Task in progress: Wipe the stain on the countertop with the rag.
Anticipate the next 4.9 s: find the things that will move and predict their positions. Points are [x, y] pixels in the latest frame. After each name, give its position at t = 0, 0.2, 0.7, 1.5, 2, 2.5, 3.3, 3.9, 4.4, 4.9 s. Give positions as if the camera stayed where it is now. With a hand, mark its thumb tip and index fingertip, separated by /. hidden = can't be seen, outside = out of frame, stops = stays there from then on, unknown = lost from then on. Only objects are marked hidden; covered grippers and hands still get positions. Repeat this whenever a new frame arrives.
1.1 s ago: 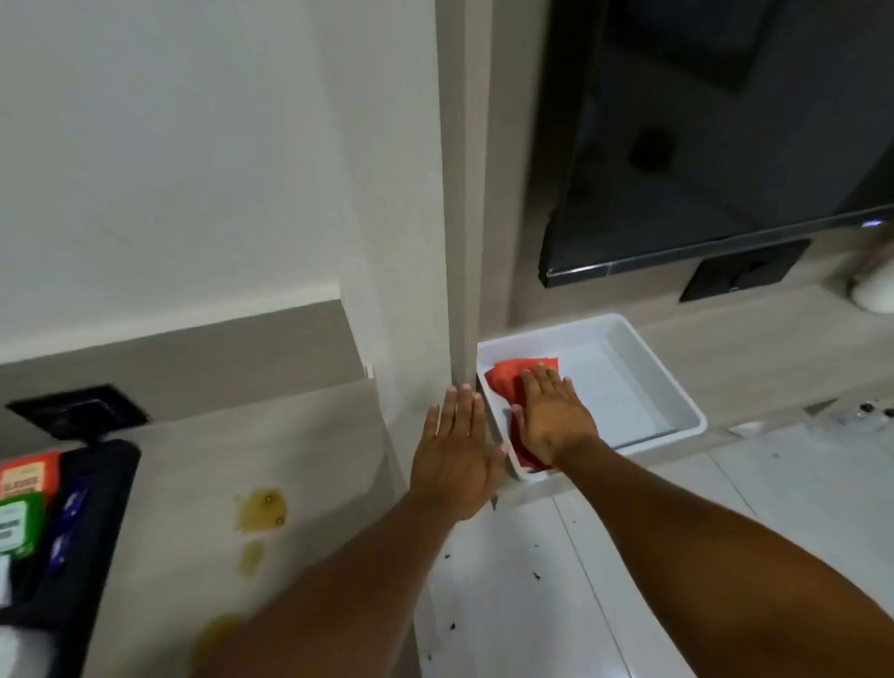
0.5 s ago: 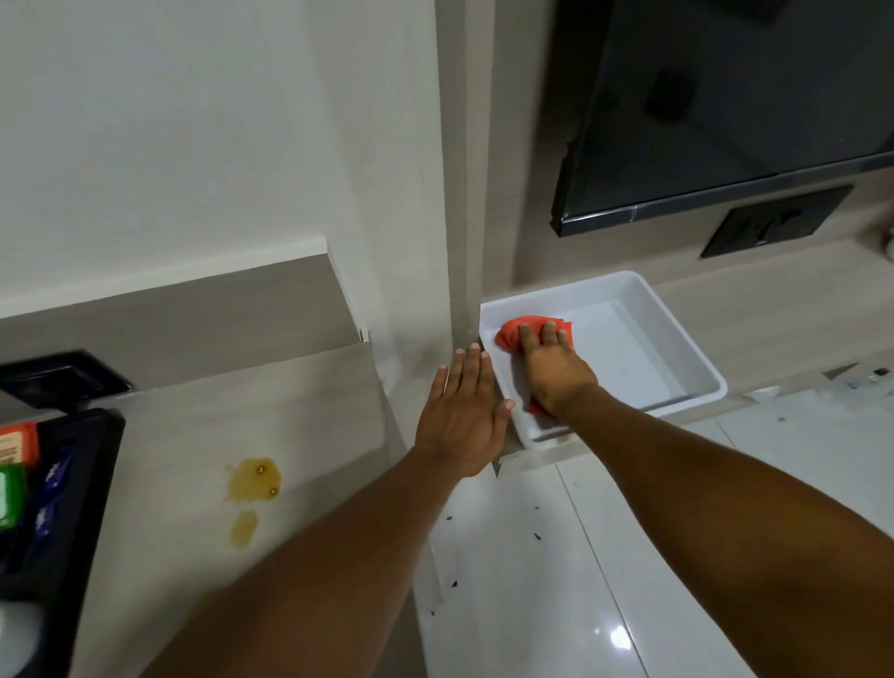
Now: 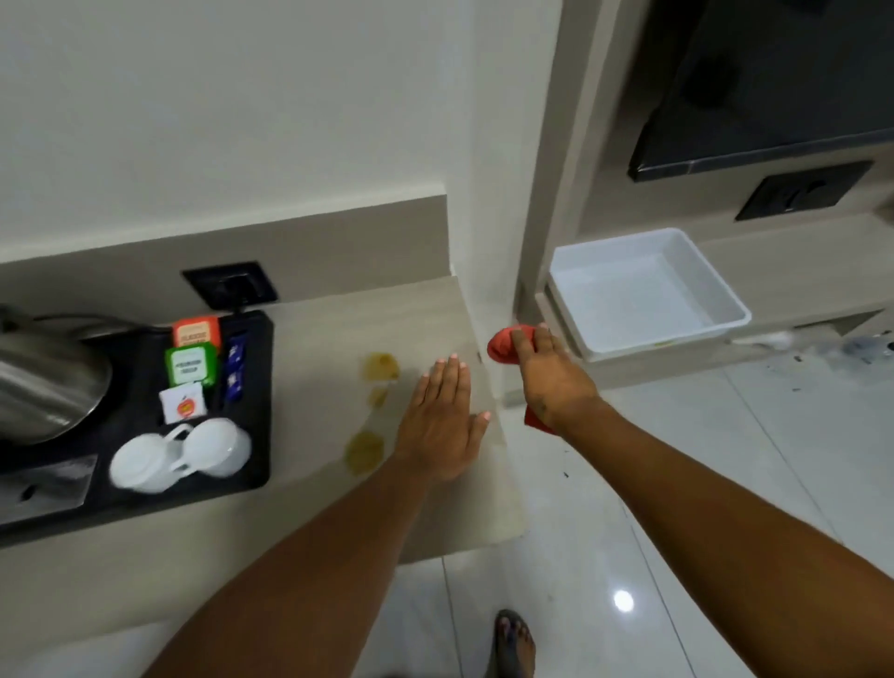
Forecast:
red rag: [525, 368] [478, 452] [471, 478] [421, 346] [400, 336] [386, 355] [384, 363] [385, 410] [441, 447] [456, 471]
left hand: [482, 411]/[459, 367] [394, 489]/[369, 441] [340, 522]/[315, 467] [344, 519]/[315, 462] [342, 519]/[314, 460] [343, 519]/[312, 460] [342, 521]/[306, 461] [338, 546]/[289, 489] [321, 575]/[287, 501] [322, 587]/[287, 498]
right hand: [526, 416]/[520, 330] [460, 500]/[464, 412] [433, 461]/[456, 422] [396, 351]/[394, 326] [381, 346]/[368, 324] [365, 370]/[353, 350] [356, 375]/[346, 352] [356, 411]/[348, 383] [407, 440]/[413, 408] [424, 457]/[442, 426]

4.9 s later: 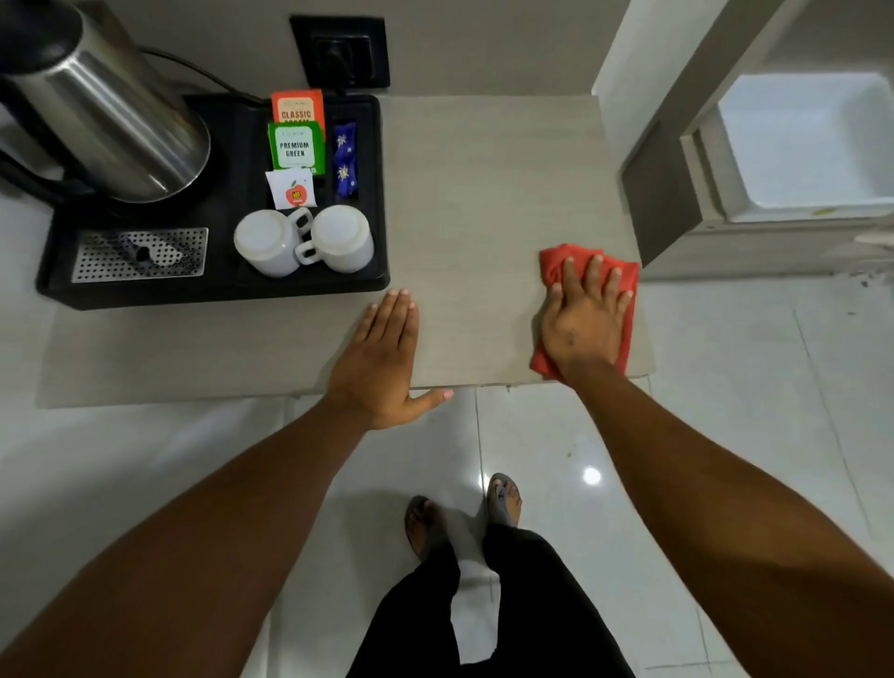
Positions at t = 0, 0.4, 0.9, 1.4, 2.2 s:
red rag: [587, 308] [547, 323] [550, 285] [490, 162] [554, 323]
left hand: [447, 391]/[407, 307] [447, 393]/[408, 308] [463, 353]/[424, 280] stops
right hand: [559, 287]/[574, 261] [518, 317]/[521, 284] [520, 278]/[521, 246] [459, 163]/[459, 134] [520, 320]/[525, 279]

